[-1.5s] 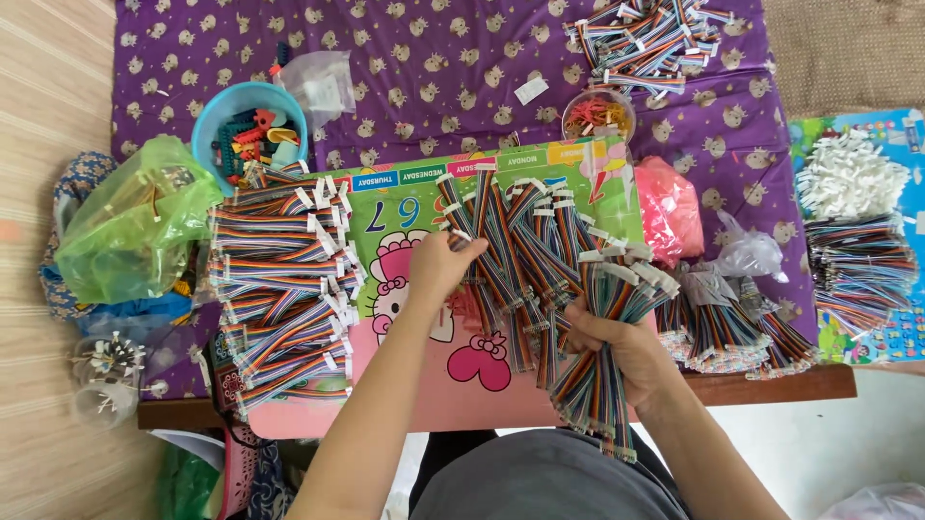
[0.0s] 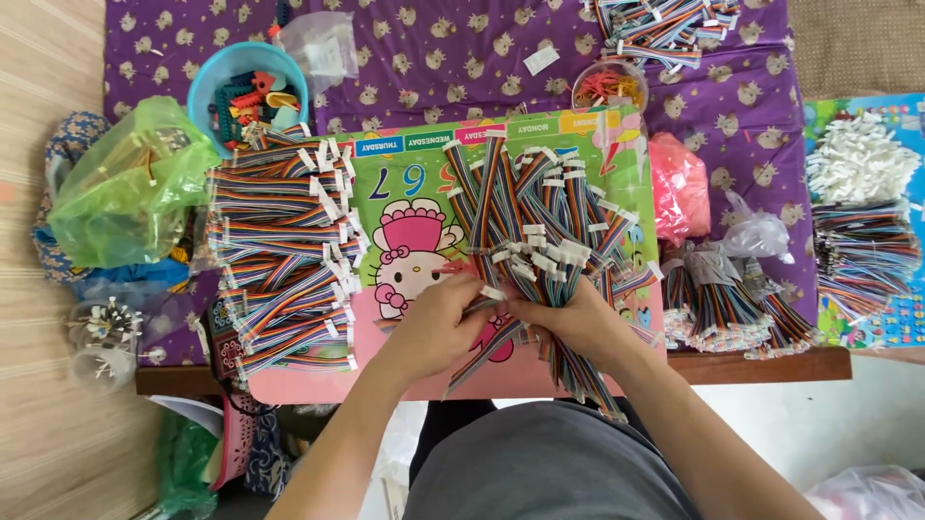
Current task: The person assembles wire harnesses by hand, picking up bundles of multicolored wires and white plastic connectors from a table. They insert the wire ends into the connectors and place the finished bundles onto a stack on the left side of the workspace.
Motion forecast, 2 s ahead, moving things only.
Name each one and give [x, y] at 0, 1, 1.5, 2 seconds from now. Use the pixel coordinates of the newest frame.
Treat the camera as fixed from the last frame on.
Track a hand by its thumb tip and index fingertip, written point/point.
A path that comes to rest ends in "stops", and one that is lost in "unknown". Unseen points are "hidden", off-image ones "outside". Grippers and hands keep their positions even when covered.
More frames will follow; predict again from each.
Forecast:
bundle of multicolored wire harnesses: [561, 318] [578, 329] [571, 336] [585, 320]
single ribbon wire with white connector: [487, 339] [482, 324] [480, 327] [504, 320]
left hand: [490, 316]/[495, 299] [520, 323]/[529, 289] [527, 328]/[528, 293] [496, 326]/[513, 276]
right hand: [501, 311]/[513, 311] [528, 310]/[534, 310] [524, 317]/[532, 320] [537, 313]/[533, 288]

